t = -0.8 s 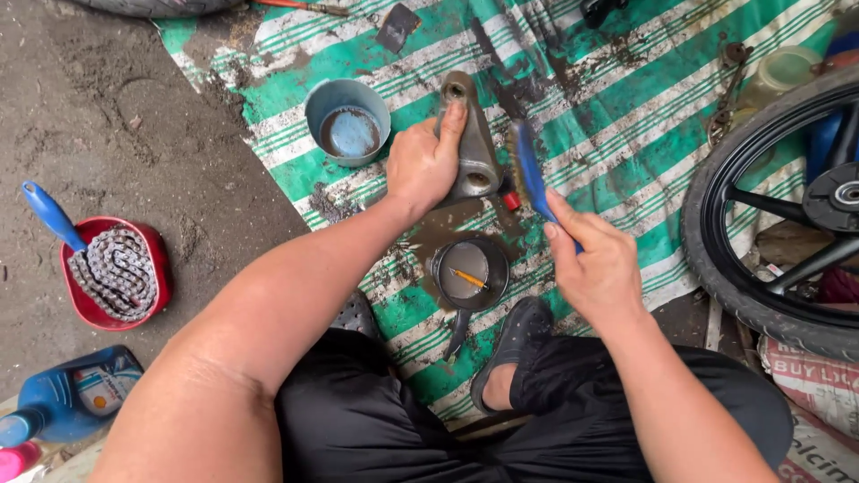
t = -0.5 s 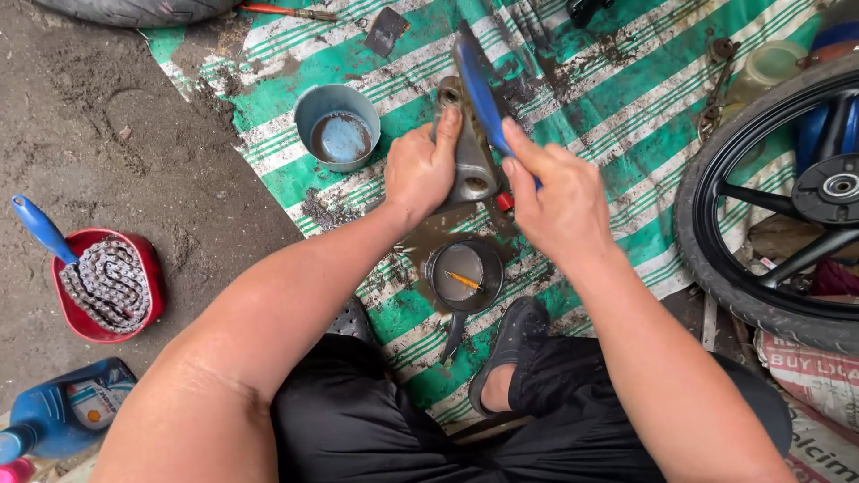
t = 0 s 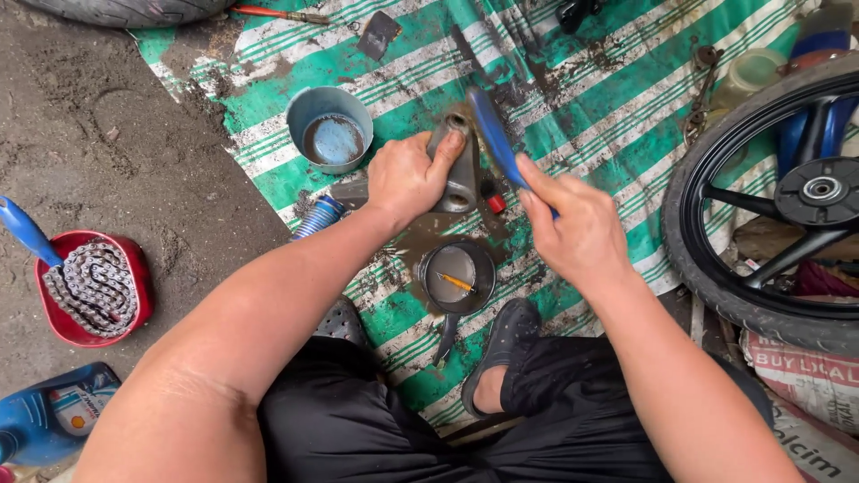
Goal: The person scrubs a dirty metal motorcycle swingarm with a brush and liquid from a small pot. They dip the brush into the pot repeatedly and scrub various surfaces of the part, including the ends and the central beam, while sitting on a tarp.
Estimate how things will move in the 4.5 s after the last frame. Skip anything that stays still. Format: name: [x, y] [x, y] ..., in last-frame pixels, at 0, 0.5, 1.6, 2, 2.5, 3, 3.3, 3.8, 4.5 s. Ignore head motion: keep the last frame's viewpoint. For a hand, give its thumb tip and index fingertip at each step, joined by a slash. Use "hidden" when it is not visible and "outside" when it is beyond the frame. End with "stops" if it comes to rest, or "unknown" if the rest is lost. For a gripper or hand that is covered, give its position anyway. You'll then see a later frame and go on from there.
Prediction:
grey metal swingarm with blue ribbed cylinder: [409, 181] [339, 163] [320, 124] [323, 129] [335, 135] [326, 133] [323, 139] [340, 181] [439, 178]
blue scrub brush: [499, 142] [512, 166] [493, 180] [502, 190] [497, 203] [476, 188] [486, 185] [491, 159] [482, 126]
left hand: [461, 137]/[436, 169] [461, 162]/[415, 167] [466, 197]/[418, 173] [465, 211]/[415, 182] [459, 226]/[417, 197] [457, 223]/[406, 201] [459, 215]/[408, 195] [465, 169]/[412, 186] [459, 130]/[433, 181]
right hand: [531, 189]/[518, 161] [553, 202]/[531, 176] [542, 211]/[523, 194] [548, 215]/[529, 200] [547, 231]/[528, 216] [522, 220]/[505, 206] [530, 218]/[514, 200] [516, 206]/[506, 178] [501, 190]/[497, 156]

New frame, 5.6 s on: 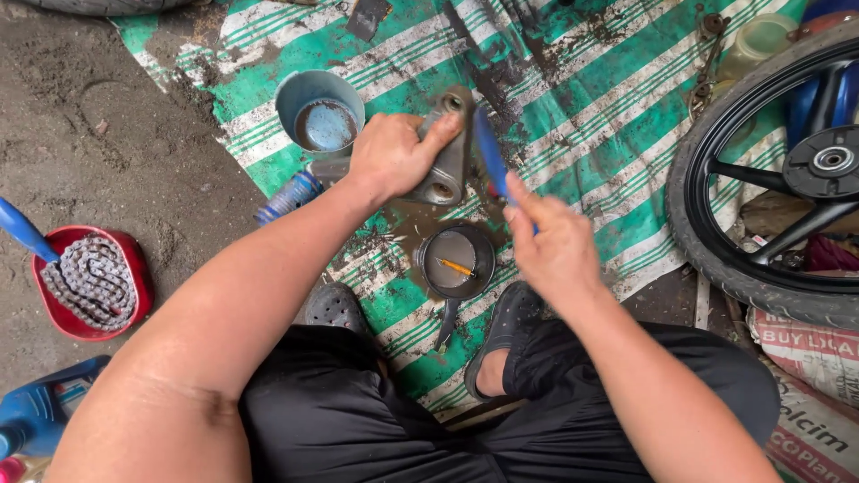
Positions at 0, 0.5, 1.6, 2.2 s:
grey metal swingarm with blue ribbed cylinder: [403, 161] [353, 156] [357, 165] [437, 152]
blue scrub brush: [493, 158] [485, 108] [527, 170] [502, 144]
left hand: [456, 114]/[421, 160] [479, 156]/[428, 171] [460, 141]/[416, 167] [440, 99]/[408, 151]
right hand: [519, 213]/[510, 183] [525, 166]/[512, 136] [546, 221]/[539, 191] [519, 211]/[519, 172]

